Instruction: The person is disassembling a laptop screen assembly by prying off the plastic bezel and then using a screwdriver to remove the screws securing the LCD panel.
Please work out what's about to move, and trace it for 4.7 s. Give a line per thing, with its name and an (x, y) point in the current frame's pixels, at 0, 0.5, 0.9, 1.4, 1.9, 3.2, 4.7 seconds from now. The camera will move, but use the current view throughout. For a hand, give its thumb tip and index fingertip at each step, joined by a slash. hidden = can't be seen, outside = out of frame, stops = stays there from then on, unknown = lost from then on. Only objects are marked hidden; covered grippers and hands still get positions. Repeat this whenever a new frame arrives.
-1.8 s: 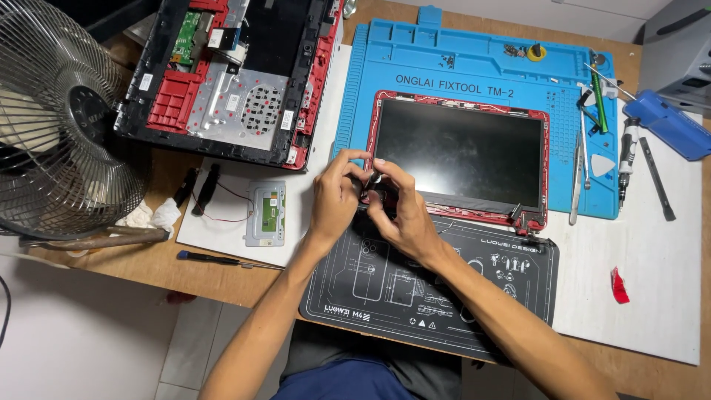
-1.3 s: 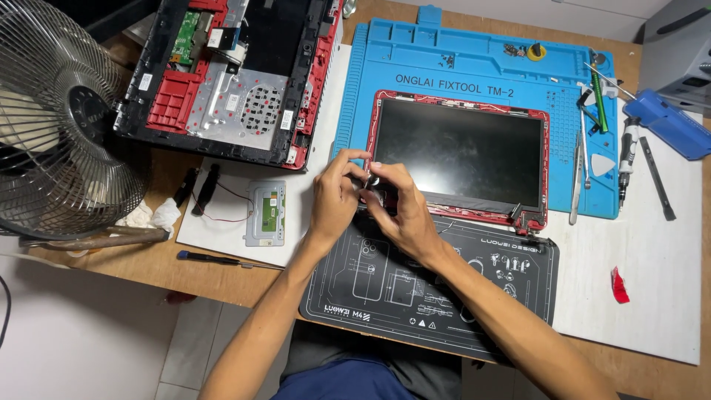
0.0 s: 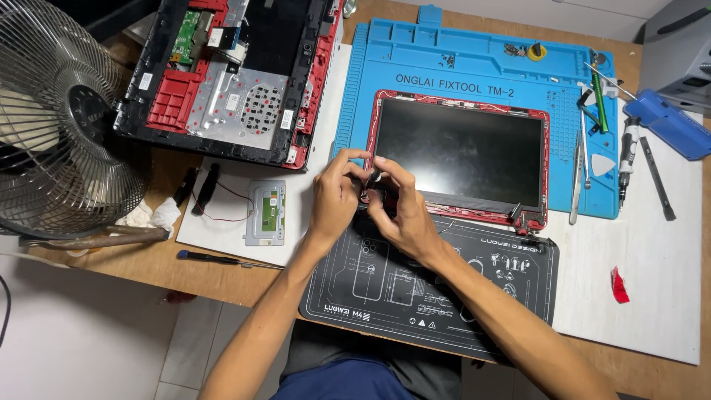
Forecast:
black precision screwdriver with silver cap: (372, 179) (371, 181) (372, 180) (372, 179) (396, 162) (603, 94) (514, 108)
right hand: (371, 194)/(377, 163) (368, 195)/(375, 164) (369, 193)/(375, 161) (374, 196)/(378, 165) (385, 179)/(422, 135) (588, 105)/(593, 93) (486, 118)/(507, 97)

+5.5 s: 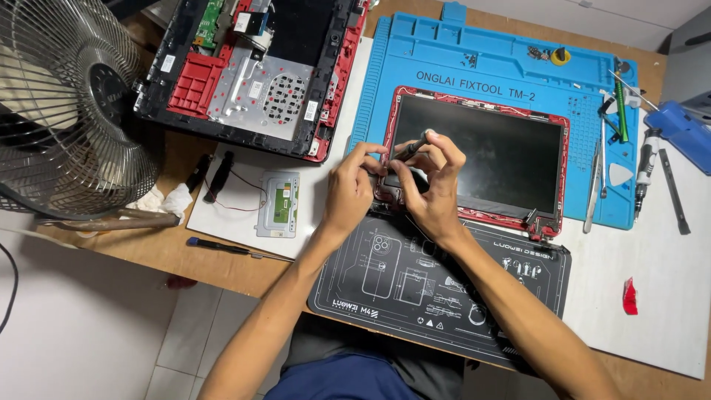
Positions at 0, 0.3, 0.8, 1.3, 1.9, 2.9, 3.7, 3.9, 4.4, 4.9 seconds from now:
black precision screwdriver with silver cap: (408, 151) (407, 150) (400, 153) (396, 156) (385, 167) (388, 163) (389, 163) (386, 163) (388, 164) (392, 165)
left hand: (359, 170)/(387, 154) (357, 169)/(387, 153) (359, 170)/(389, 152) (360, 168)/(390, 150) (363, 169)/(391, 153) (360, 168)/(388, 150) (359, 175)/(385, 146) (361, 176)/(387, 149) (353, 177)/(379, 157) (290, 336)/(310, 325)
right hand: (396, 164)/(431, 134) (398, 163)/(430, 132) (392, 168)/(419, 137) (387, 171)/(406, 143) (381, 176)/(384, 152) (381, 174)/(393, 149) (384, 173)/(395, 148) (385, 172)/(390, 147) (383, 174)/(395, 149) (387, 175)/(400, 151)

